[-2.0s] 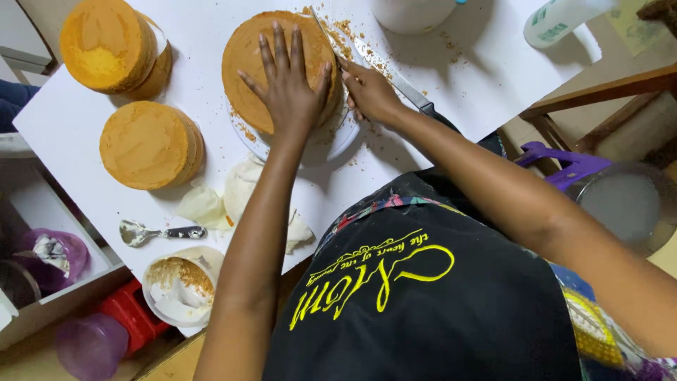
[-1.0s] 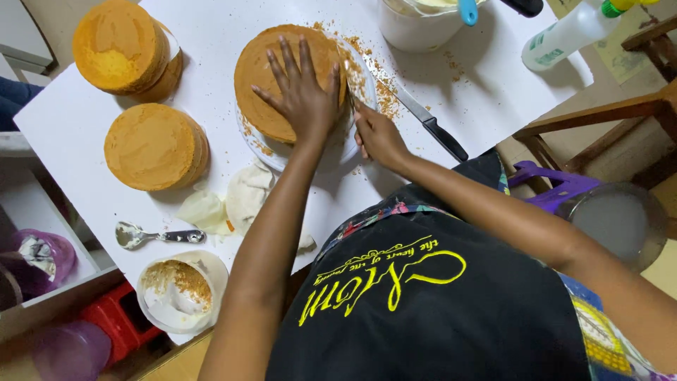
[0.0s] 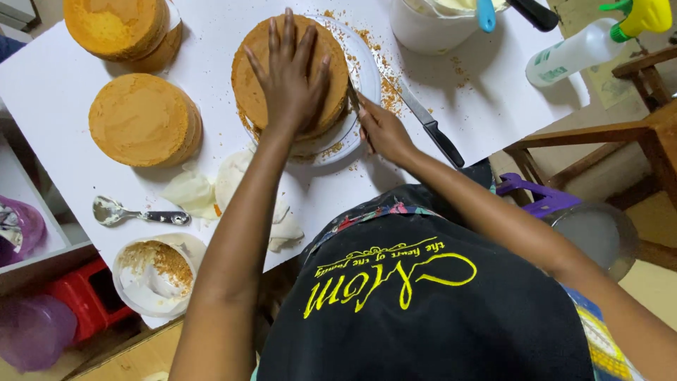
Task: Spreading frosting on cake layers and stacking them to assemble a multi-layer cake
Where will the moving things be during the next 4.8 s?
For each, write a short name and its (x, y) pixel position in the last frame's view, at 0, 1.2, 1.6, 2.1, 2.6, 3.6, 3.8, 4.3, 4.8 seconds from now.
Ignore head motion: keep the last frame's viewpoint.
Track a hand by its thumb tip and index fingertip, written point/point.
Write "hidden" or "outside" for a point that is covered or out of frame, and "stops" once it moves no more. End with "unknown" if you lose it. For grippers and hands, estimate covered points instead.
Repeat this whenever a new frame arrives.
round layered brown cake: (290, 77) (294, 82) (295, 87) (299, 88) (304, 89) (303, 90) (304, 89) (305, 79) (299, 77)
small metal grater with wire handle: (353, 97) (351, 61) (358, 106) (362, 95) (369, 115) (351, 44) (353, 47) (371, 104) (366, 108)
left hand: (327, 57)/(307, 21) (328, 114)/(337, 69) (338, 79)/(315, 43) (349, 102)/(347, 59) (353, 68)/(338, 33) (349, 115)/(362, 70) (357, 100)/(358, 54) (365, 81)/(364, 33) (346, 53)/(323, 16)
right hand: (361, 109)/(357, 90) (356, 64)/(344, 53) (365, 120)/(360, 99) (368, 101)/(362, 84) (372, 137)/(367, 115) (368, 70)/(356, 57) (370, 76)/(361, 62) (378, 115)/(375, 95) (371, 127)/(370, 106)

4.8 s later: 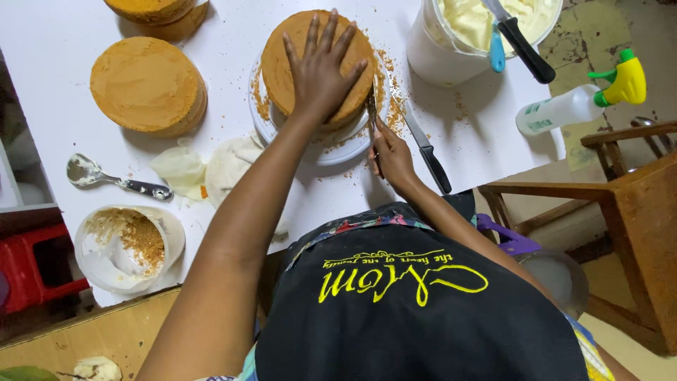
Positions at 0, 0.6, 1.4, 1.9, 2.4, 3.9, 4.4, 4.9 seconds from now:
round layered brown cake: (317, 71) (309, 75) (303, 82) (307, 71) (316, 90) (316, 90) (316, 90) (324, 86)
white round cake turntable: (319, 97) (319, 97) (316, 95) (319, 93) (322, 109) stops
small metal grater with wire handle: (372, 114) (367, 114) (374, 138) (445, 118) (440, 122) stops
left hand: (367, 57)/(351, 20) (327, 68)/(323, 29) (289, 111)/(247, 96) (270, 83)/(244, 67) (263, 172)/(239, 148) (260, 183)/(250, 183) (257, 182)/(249, 184) (246, 228)/(235, 216)
right hand: (375, 132)/(377, 113) (372, 119)/(373, 101) (395, 168)/(387, 153) (454, 147)/(467, 125) (417, 147)/(417, 133) (380, 160)/(383, 163) (358, 163)/(351, 161) (322, 134)/(306, 88)

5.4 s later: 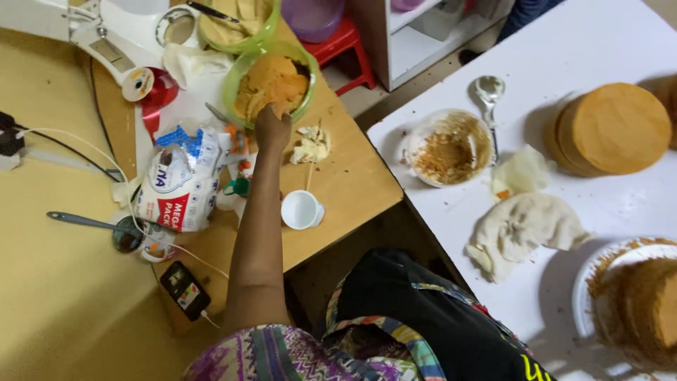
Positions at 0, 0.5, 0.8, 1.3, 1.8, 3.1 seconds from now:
small piece of cake trimming: hidden (315, 71) (315, 65) (303, 73) (301, 89) (416, 105)
left hand: (285, 111)/(273, 102) (312, 89)/(315, 65) (311, 69)/(308, 64) (301, 76)/(297, 74) (301, 92)/(300, 81) (417, 117)/(415, 90)
right hand: (578, 263)/(605, 255) (602, 316)/(630, 296) (602, 317)/(631, 298) (599, 334)/(632, 316) (596, 347)/(627, 328) outside

